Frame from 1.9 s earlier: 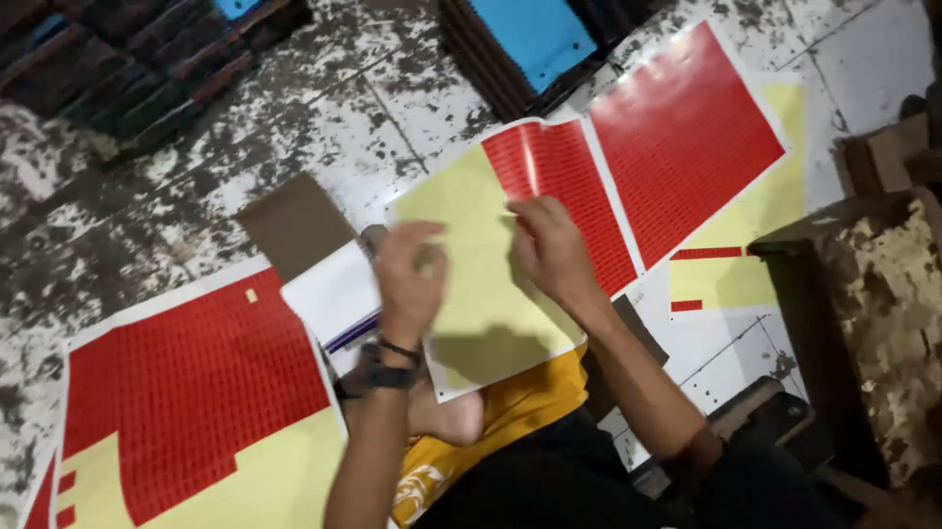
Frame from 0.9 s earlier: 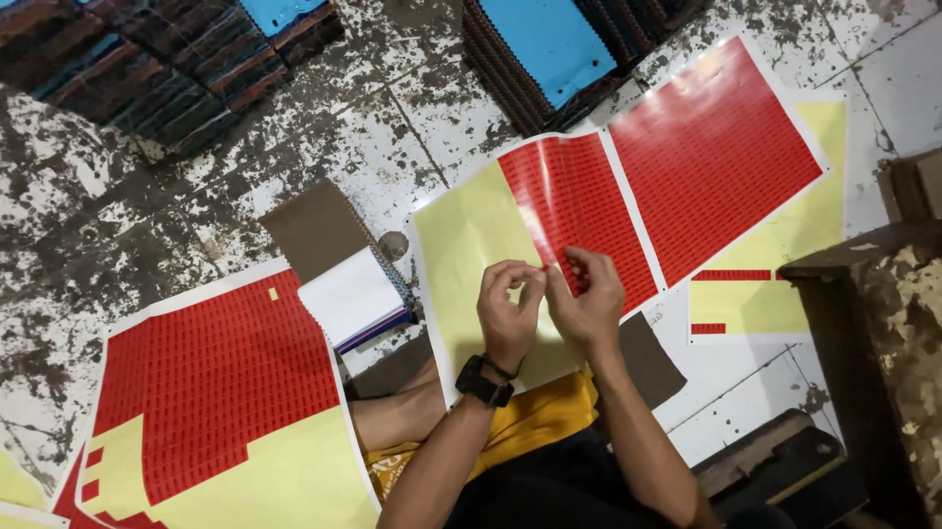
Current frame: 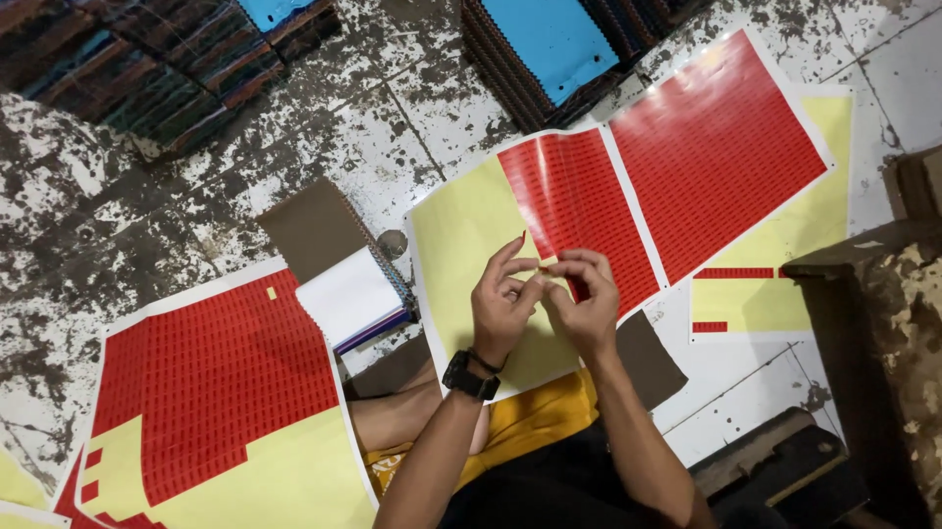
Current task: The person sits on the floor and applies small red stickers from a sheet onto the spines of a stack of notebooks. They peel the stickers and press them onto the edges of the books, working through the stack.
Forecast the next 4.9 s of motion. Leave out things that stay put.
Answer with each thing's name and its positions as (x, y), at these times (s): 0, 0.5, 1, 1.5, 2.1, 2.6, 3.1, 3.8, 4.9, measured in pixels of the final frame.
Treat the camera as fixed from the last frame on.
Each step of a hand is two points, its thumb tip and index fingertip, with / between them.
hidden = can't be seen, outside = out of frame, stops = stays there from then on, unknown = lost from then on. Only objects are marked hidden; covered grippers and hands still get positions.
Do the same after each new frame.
small red sticker: (523, 237) (508, 237) (496, 227) (478, 222) (476, 223) (458, 225) (460, 228) (444, 236) (238, 249)
small red sticker: (543, 269) (521, 259) (509, 242) (487, 231) (480, 231) (468, 231) (472, 234) (458, 241) (262, 249)
small red sticker: hidden hidden hidden (503, 251) (496, 253) (488, 253) (489, 257) (479, 261) (296, 260)
left hand: (537, 280)/(518, 240) (523, 275)/(501, 240) (526, 270)/(490, 230) (520, 274)/(476, 229) (514, 266)/(473, 229) (462, 252)/(455, 229) (463, 255)/(460, 233) (443, 259)/(445, 239) (245, 275)/(246, 253)
right hand: (545, 282)/(553, 271) (544, 260)/(545, 261) (534, 258)/(553, 245) (525, 274)/(536, 264) (539, 248)/(545, 243) (486, 302)/(502, 279) (537, 243)/(539, 244) (526, 239)/(545, 228) (323, 344)/(338, 299)

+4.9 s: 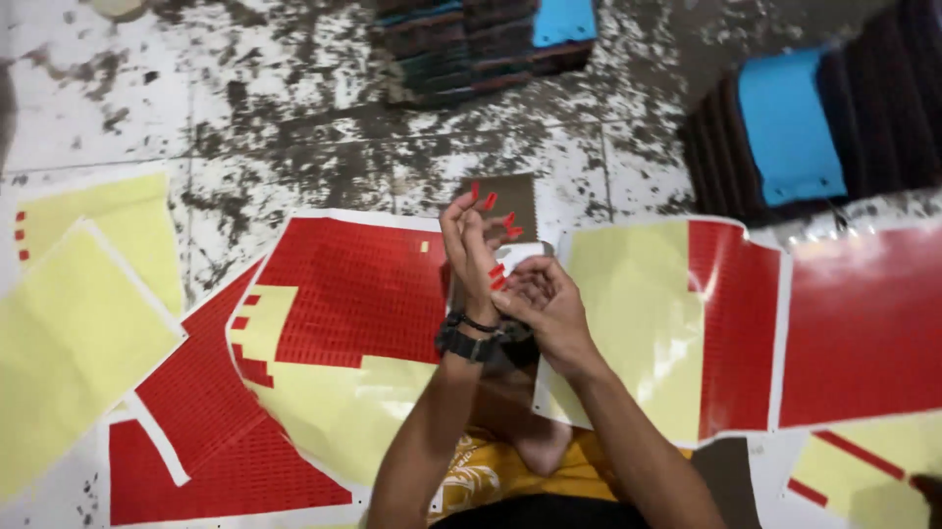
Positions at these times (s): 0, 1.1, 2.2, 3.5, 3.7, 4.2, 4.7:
small red sticker: (490, 200) hidden hidden hidden (467, 191) (478, 188) hidden
left hand: (471, 212)/(472, 197) (453, 214)/(459, 205) (453, 214)/(466, 186) (446, 213)/(447, 170) (452, 216)/(459, 177) (447, 210)/(465, 194) (460, 203)/(474, 193)
right hand: (493, 297)/(516, 269) (488, 195)/(486, 192) (489, 185)/(494, 189) (492, 198)/(489, 198) (484, 196)/(479, 192) (491, 196)/(487, 197) (503, 190)/(490, 172)

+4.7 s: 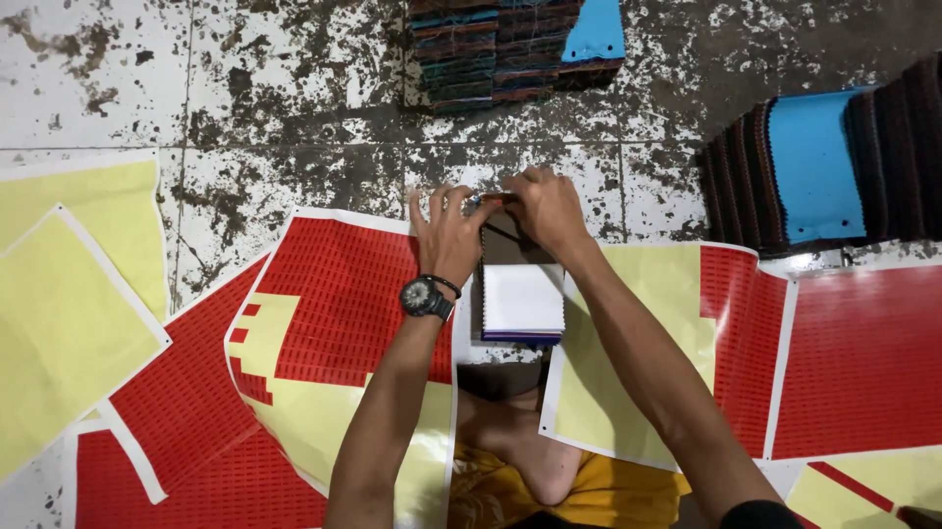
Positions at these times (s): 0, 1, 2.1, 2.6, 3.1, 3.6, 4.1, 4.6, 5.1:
left hand: (474, 217)/(490, 207) (467, 218)/(479, 189) (469, 220)/(490, 209) (450, 213)/(459, 183) (474, 211)/(481, 184) (465, 224)/(485, 209) (470, 220)/(490, 209) (464, 195)/(471, 180) (452, 179)/(456, 175)
right hand: (517, 205)/(505, 186) (503, 228)/(501, 220) (507, 211)/(506, 208) (504, 201)/(514, 210) (504, 223)/(498, 221) (507, 212)/(503, 212) (514, 203)/(508, 184) (507, 255)/(506, 239) (505, 218)/(500, 219)

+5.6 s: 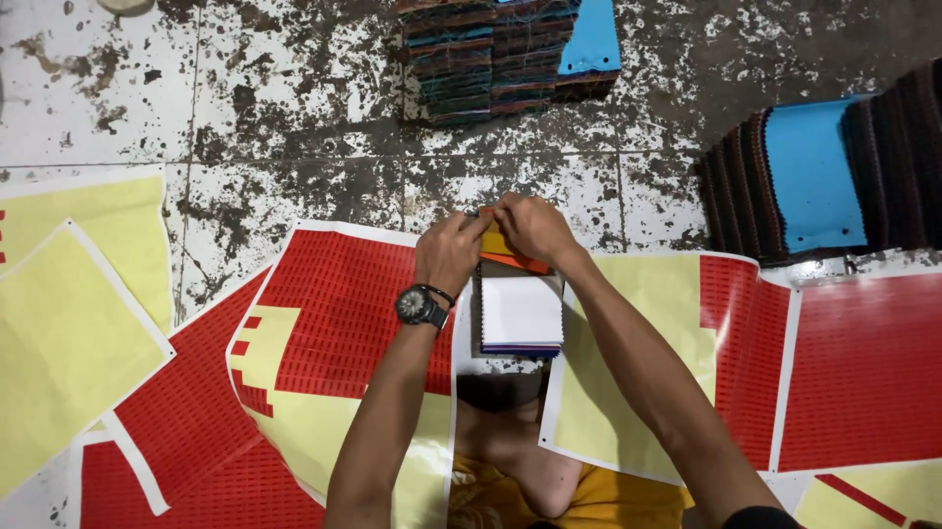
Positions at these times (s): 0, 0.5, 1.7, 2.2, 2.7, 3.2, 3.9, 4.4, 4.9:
left hand: (474, 232)/(490, 222) (468, 227)/(480, 214) (452, 223)/(467, 216) (469, 228)/(486, 222) (453, 204)/(462, 191) (458, 181)/(465, 171) (458, 228)/(469, 223) (472, 229)/(486, 222) (453, 224)/(469, 209)
right hand: (499, 220)/(501, 223) (506, 213)/(506, 214) (503, 217)/(498, 220) (512, 215)/(506, 198) (517, 254)/(517, 244) (498, 250)/(494, 244) (505, 223)/(499, 221) (508, 224)/(513, 225) (511, 220)/(514, 221)

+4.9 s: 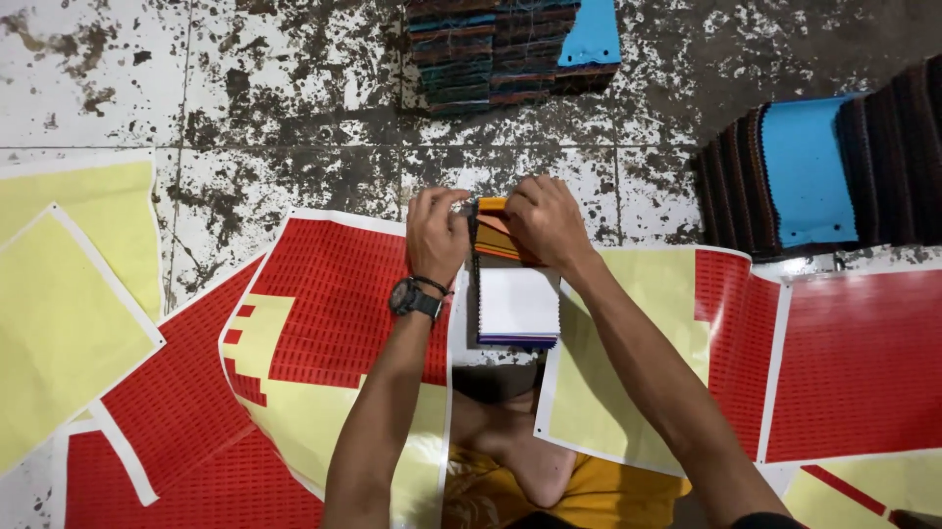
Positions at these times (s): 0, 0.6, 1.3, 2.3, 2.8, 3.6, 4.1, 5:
half-peeled red and yellow sticker sheet: (665, 359) (665, 359) (665, 359) (665, 359) (665, 359) (690, 376) (696, 368) (686, 372)
small red sticker: hidden hidden hidden hidden hidden hidden (723, 337) (709, 302)
left hand: (452, 216)/(468, 201) (474, 209)/(483, 223) (477, 213)/(487, 218) (486, 229)/(497, 214) (486, 226)/(500, 219) (693, 369)/(708, 343) (721, 345)/(711, 330) (711, 334)/(702, 307)
right hand: (510, 212)/(512, 214) (519, 259)/(507, 232) (520, 240)/(511, 226) (524, 357)/(510, 321) (520, 354)/(512, 323) (707, 340)/(733, 342) (716, 359)/(726, 343) (731, 345)/(724, 334)

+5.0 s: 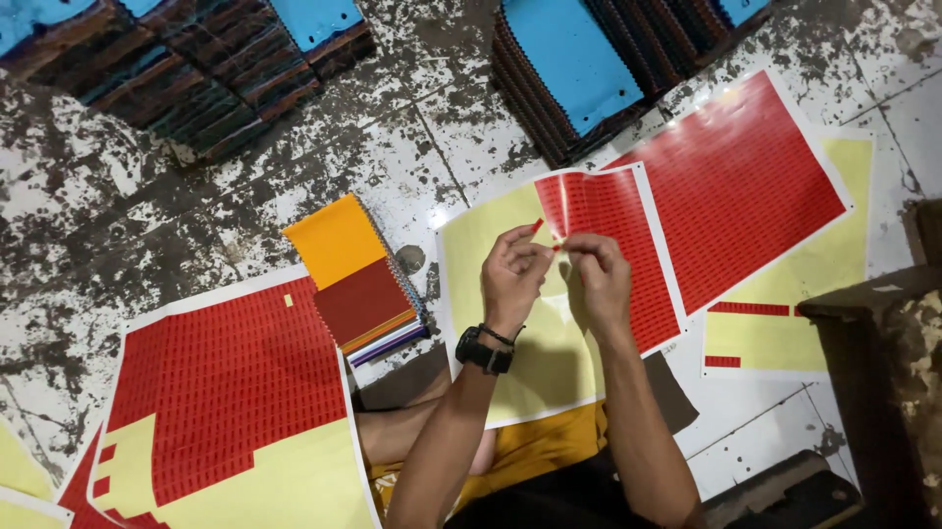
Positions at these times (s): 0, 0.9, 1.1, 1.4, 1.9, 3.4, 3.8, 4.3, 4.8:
small red sticker: (537, 225) (513, 202) (512, 209) (506, 200) (496, 198) (348, 210) (258, 270) (302, 226) (304, 236)
left hand: (550, 253)/(536, 231) (539, 248)/(507, 208) (532, 250)/(504, 212) (540, 255)/(502, 205) (533, 247)/(494, 205) (332, 237)/(350, 221) (214, 269)/(258, 271) (242, 269)/(230, 242) (301, 271)/(307, 257)
right hand: (578, 252)/(571, 243) (552, 240)/(568, 232) (555, 238)/(565, 234) (544, 257)/(552, 248) (552, 232)/(560, 228) (384, 308)/(400, 284) (280, 269)/(273, 260) (319, 230)/(317, 226) (314, 235)/(314, 235)

